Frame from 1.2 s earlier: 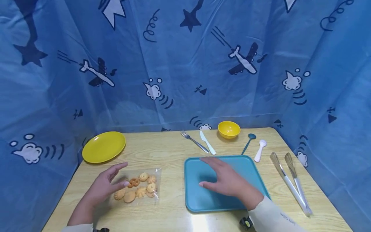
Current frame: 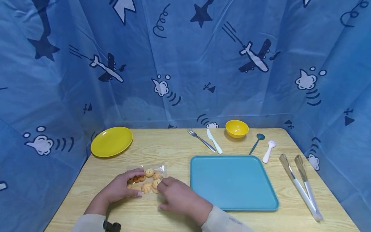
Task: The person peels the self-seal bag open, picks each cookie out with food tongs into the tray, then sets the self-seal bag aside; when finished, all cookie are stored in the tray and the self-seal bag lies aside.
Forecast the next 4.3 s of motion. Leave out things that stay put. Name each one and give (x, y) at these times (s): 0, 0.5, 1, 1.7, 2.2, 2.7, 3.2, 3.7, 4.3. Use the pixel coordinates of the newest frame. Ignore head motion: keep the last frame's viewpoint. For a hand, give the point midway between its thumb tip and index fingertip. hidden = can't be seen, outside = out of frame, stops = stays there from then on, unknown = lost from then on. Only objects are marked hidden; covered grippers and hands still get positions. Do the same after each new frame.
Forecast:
right hand: (161, 195) (162, 193) (163, 188) (170, 188) (163, 179) (168, 176) (168, 175) (174, 175) (165, 168)

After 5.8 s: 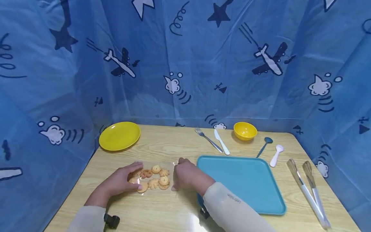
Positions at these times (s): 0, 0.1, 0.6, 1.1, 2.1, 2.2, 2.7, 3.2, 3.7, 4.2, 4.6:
left hand: (146, 172) (145, 172) (145, 170) (143, 167) stops
right hand: (176, 181) (176, 181) (176, 180) (176, 178) (172, 173) (172, 173) (179, 169) (243, 162) (302, 170) (305, 182) (305, 181)

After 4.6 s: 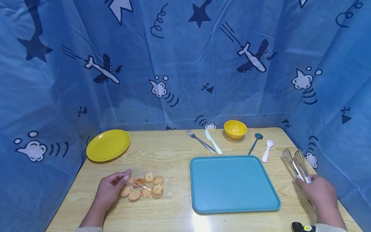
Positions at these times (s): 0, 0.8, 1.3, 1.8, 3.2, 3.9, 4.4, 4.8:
metal food tongs with white handles: (304, 180) (212, 177) (187, 178) (179, 178) (187, 183) (225, 174) (229, 177) (215, 176)
pale round swirl cookie: (157, 189) (157, 189) (157, 189) (157, 189) (157, 187) (195, 170) (199, 173) (199, 174)
right hand: (296, 174) (208, 175) (186, 179) (177, 176) (186, 183) (221, 173) (225, 174) (211, 174)

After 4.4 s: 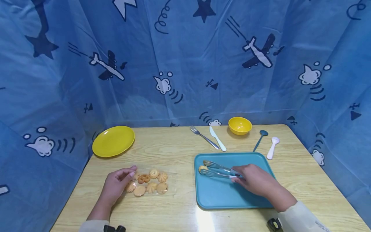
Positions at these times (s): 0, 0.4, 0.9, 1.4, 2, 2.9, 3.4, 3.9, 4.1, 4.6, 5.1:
metal food tongs with white handles: (234, 174) (219, 173) (193, 177) (191, 176) (191, 176) (216, 176) (245, 177) (244, 176) (229, 176) (197, 178) (192, 181)
golden star-ridged cookie: (162, 177) (162, 177) (162, 177) (162, 177) (165, 175) (189, 168) (216, 168) stops
right hand: (229, 171) (215, 171) (193, 178) (188, 174) (188, 177) (213, 172) (240, 175) (237, 174) (225, 174) (197, 181) (194, 181)

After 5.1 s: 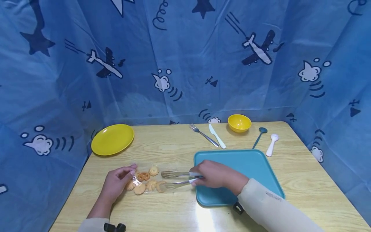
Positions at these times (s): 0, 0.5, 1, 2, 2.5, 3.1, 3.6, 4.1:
metal food tongs with white handles: (192, 179) (190, 179) (196, 175) (257, 173) (258, 174) (239, 174) (202, 177) (185, 177)
flat round golden cookie: (162, 186) (162, 184) (168, 181) (227, 167) stops
right hand: (194, 179) (191, 179) (194, 173) (252, 171) (253, 171) (233, 172) (201, 177) (187, 177)

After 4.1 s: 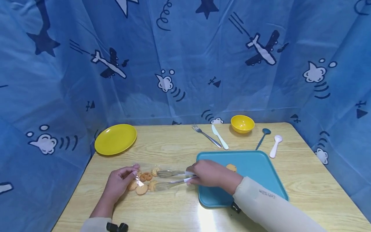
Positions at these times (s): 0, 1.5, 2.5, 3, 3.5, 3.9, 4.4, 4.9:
metal food tongs with white handles: (188, 177) (187, 175) (252, 169) (275, 176) (277, 178) (276, 176) (225, 174) (191, 175)
golden flower-shaped cookie: (153, 186) (160, 180) (221, 160) (243, 165) (246, 168) stops
right hand: (190, 178) (189, 177) (247, 167) (270, 174) (272, 177) (270, 175) (224, 173) (190, 176)

